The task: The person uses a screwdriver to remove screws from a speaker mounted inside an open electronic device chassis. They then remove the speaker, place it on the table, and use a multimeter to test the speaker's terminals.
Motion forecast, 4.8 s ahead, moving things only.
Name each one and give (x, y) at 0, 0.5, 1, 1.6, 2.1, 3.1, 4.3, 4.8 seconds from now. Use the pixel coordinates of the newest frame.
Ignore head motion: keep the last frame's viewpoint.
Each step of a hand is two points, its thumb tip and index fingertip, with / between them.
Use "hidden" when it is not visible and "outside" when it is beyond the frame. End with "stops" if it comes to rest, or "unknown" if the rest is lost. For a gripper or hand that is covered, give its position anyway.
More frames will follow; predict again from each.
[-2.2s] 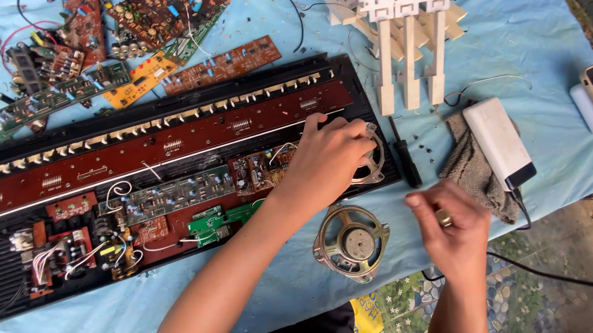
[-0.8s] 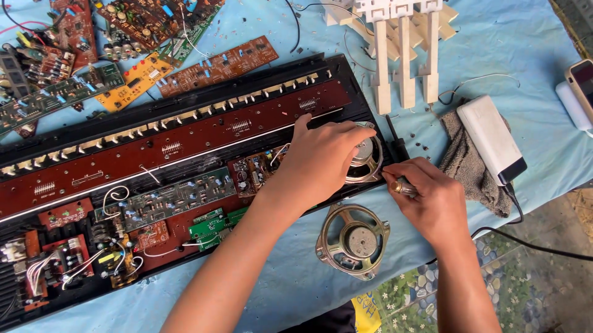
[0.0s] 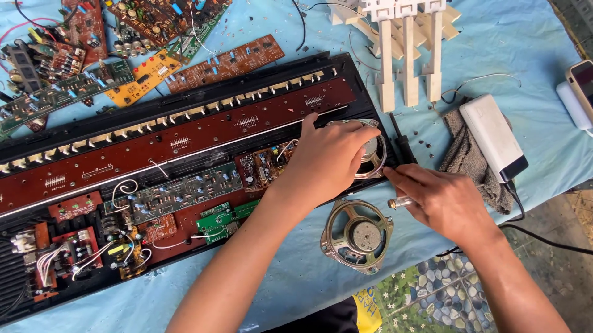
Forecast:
clear-handled tester screwdriver: (401, 202) (412, 196) (488, 132) (429, 139) (413, 132) (418, 134) (414, 165) (414, 165)
left hand: (357, 148)/(374, 138) (360, 152)/(375, 136) (376, 159)/(372, 149) (354, 166)/(374, 151) (360, 163)/(376, 153) (385, 170)/(377, 166) (359, 169)/(369, 167) (363, 172)/(371, 166)
right hand: (402, 198)/(386, 171) (406, 191)/(386, 172) (482, 139)/(473, 141) (423, 141)/(430, 134) (409, 128)/(415, 96) (413, 134)/(427, 101) (422, 169)/(435, 164) (421, 181)/(407, 141)

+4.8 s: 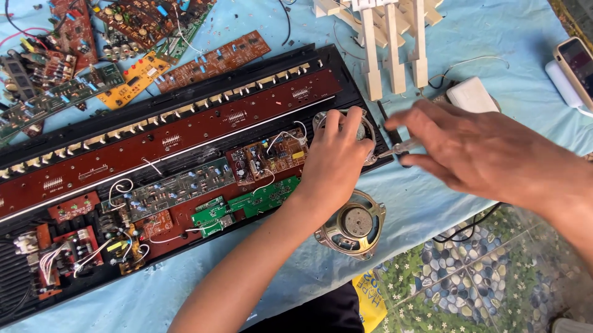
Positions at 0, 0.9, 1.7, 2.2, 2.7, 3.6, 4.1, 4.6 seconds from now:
clear-handled tester screwdriver: (402, 147) (396, 151) (404, 156) (420, 152) outside hidden hidden hidden
left hand: (355, 159)/(363, 152) (354, 160)/(366, 151) (355, 159)/(364, 153) (358, 156)/(364, 151) (355, 160)/(366, 153) (351, 166)/(373, 143) stops
right hand: (410, 162)/(395, 124) (398, 144)/(421, 152) (406, 157)/(424, 153) (406, 156)/(417, 153) outside (565, 88)/outside unknown

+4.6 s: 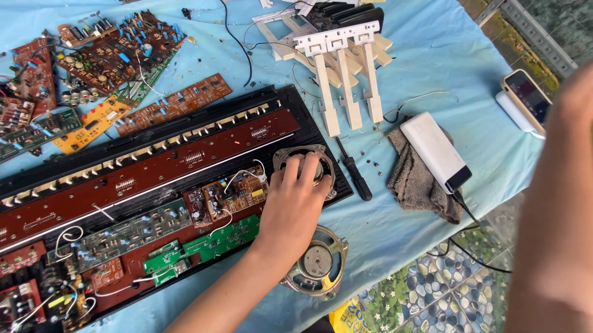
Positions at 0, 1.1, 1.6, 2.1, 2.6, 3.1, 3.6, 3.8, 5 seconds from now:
clear-handled tester screwdriver: hidden (398, 176) (367, 166) (457, 180) (397, 175) (395, 171) (400, 168) (403, 169) (399, 154)
left hand: (319, 194)/(323, 184) (281, 179)/(294, 156) (311, 185)/(313, 156) (305, 189)/(308, 163) (245, 154)/(248, 119) (182, 154)/(187, 115) (189, 166)/(201, 140) (217, 176)/(236, 164) (237, 184)/(238, 155)

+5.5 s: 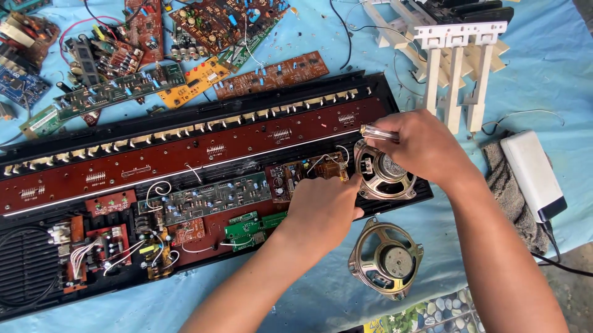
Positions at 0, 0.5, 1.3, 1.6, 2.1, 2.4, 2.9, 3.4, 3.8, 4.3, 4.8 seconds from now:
clear-handled tester screwdriver: (380, 134) (369, 134) (369, 116) (362, 118) (382, 110) (388, 109) (425, 96) (414, 127) (400, 133) (394, 129) (400, 119)
left hand: (356, 205)/(356, 179) (357, 205)/(356, 177) (357, 204)/(356, 176) (358, 203)/(356, 177) (356, 204)/(355, 176) (356, 204)/(356, 178) (367, 163)/(356, 149) (368, 163)/(363, 150) (362, 164)/(362, 146) (361, 163)/(357, 146) (356, 161)/(356, 146)
right hand: (377, 144)/(374, 149) (366, 140)/(369, 148) (358, 143)/(377, 135) (359, 144)/(374, 131) (360, 145)/(394, 130) (359, 140)/(401, 134) (422, 85)/(431, 88) (418, 120)/(433, 118) (408, 125)/(418, 122) (402, 122)/(410, 116) (410, 105)/(424, 107)

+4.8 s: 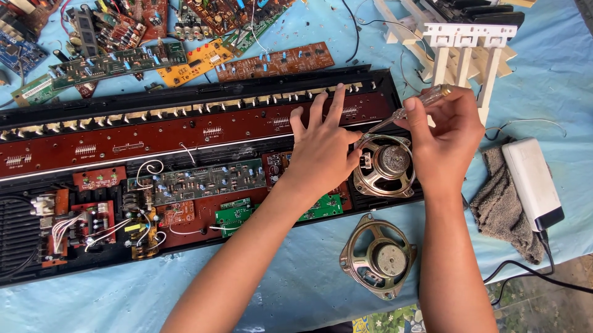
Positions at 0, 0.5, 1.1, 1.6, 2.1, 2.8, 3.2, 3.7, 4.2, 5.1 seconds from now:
clear-handled tester screwdriver: (404, 113) (403, 112) (405, 115) (398, 108) (385, 124) (375, 131) (368, 136) (372, 133) (368, 135) (576, 188)
left hand: (356, 155)/(357, 140) (355, 155)/(359, 141) (356, 157)/(358, 139) (360, 155)/(360, 140) (359, 155)/(358, 139) (358, 156)/(358, 139) (357, 155)/(358, 139) (359, 157)/(358, 139) (357, 156)/(358, 140) (401, 250)/(394, 242)
right hand: (415, 99)/(430, 103) (409, 100)/(434, 96) (405, 105)/(442, 96) (392, 112)/(405, 90) (393, 121)/(417, 104) (375, 127)/(404, 110) (376, 127)/(394, 110) (383, 124)/(396, 124) (375, 118)/(392, 111) (589, 182)/outside

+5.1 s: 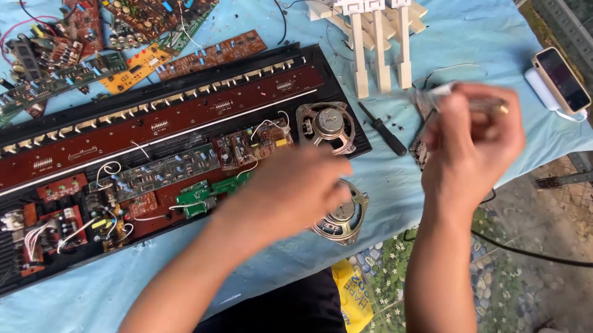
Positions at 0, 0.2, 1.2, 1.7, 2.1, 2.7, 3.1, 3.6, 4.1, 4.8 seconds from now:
clear-handled tester screwdriver: (445, 100) (458, 160) (421, 146) (409, 141) (427, 112) (414, 74) (320, 144) (312, 149) (302, 130) (308, 111)
round metal-frame speaker: (341, 213) (341, 213) (282, 233) (277, 227) stops
black-handled screwdriver: (384, 131) (384, 131) (384, 131) (389, 131) (383, 158) stops
left hand: (338, 192)/(331, 187) (332, 240)/(342, 196) (290, 253)/(275, 220) (263, 268)/(237, 236) (246, 268)/(226, 249) (248, 270)/(233, 252) (247, 272)/(235, 253) (247, 273)/(233, 252) (245, 273)/(233, 250) (241, 277)/(233, 253)
right hand: (450, 92)/(458, 96) (489, 153)/(473, 158) (543, 185)/(531, 197) (389, 150)/(408, 153) (414, 118)/(433, 129) (407, 91)/(415, 100) (327, 149)/(322, 147) (322, 154)/(312, 151) (308, 153)/(322, 138) (312, 153)/(334, 114)

